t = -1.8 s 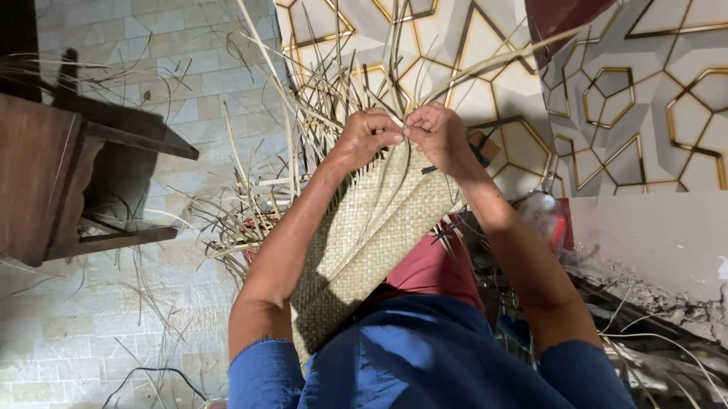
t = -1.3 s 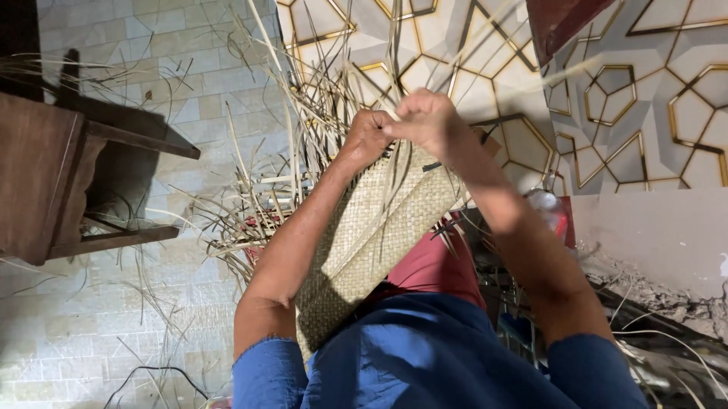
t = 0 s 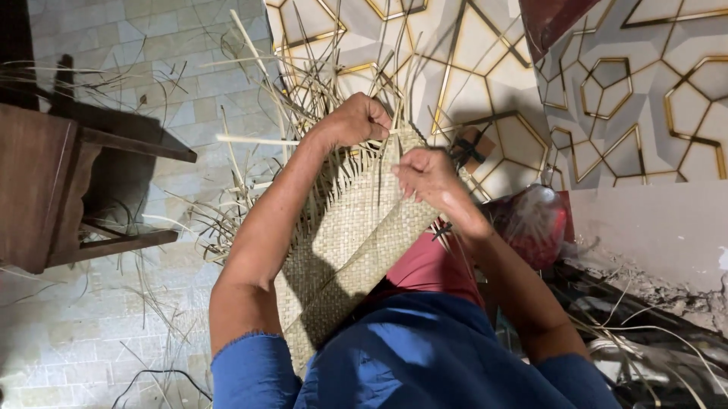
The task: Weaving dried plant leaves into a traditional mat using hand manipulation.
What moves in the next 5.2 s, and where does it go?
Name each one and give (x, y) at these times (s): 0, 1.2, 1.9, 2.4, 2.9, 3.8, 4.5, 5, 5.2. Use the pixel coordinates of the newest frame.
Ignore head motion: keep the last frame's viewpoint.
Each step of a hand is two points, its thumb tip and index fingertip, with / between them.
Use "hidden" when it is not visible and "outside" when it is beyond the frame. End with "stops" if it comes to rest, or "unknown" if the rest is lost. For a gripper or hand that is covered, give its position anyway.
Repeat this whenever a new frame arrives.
woven dried-leaf mat with loose strands: (355, 234) (357, 231) (361, 224) (362, 223) (357, 228) (364, 225) stops
left hand: (390, 135)/(390, 132) (384, 132)/(383, 140) (396, 130)/(378, 138) (401, 126)/(402, 128) (396, 123)/(398, 133) (406, 137)/(393, 137) (406, 122)/(389, 132) (401, 123)/(392, 128) (404, 116)/(395, 118)
right hand: (396, 165)/(400, 168) (400, 120)/(396, 114) (402, 73)/(392, 79) (416, 110)/(410, 102) (398, 161)/(397, 161) (410, 136)/(399, 105) (410, 123)/(407, 120) (404, 125)/(409, 125) (399, 130)/(405, 130)

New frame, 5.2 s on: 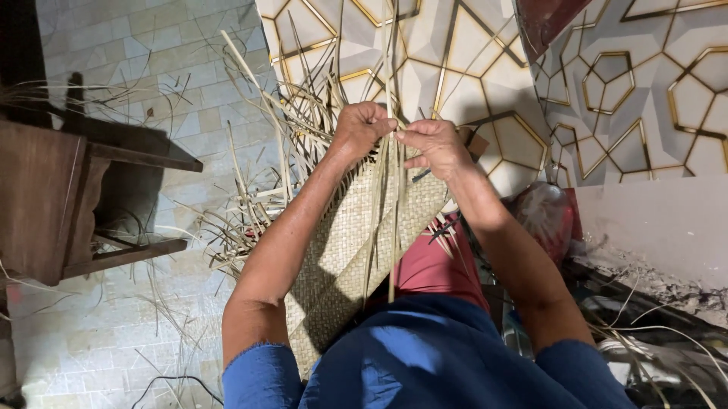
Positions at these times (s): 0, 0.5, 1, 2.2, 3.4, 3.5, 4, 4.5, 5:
left hand: (397, 123)/(389, 125) (395, 116)/(398, 120) (412, 127)/(409, 117) (279, 81)/(251, 69) (401, 133)/(387, 136) (400, 133)/(387, 136) (402, 130)/(384, 132) (390, 116)/(384, 132) (386, 124)/(390, 126)
right hand: (392, 136)/(399, 136) (392, 140)/(402, 136) (390, 138)/(400, 132) (403, 128)/(403, 127) (407, 154)/(404, 147) (411, 155)/(404, 147) (446, 84)/(438, 96) (399, 132)/(396, 114) (394, 132)/(396, 120)

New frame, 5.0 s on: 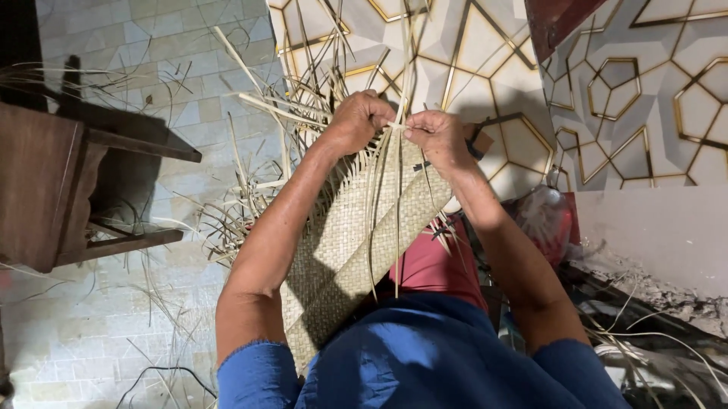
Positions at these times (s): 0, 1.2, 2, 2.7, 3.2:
left hand: (392, 122)/(396, 124) (398, 121)/(402, 127) (401, 129)/(396, 136) (409, 135)/(398, 124) (409, 123)/(401, 112)
right hand: (400, 131)/(403, 118) (400, 142)/(401, 139) (415, 103)/(410, 101) (413, 133)/(417, 121) (400, 134)/(405, 129)

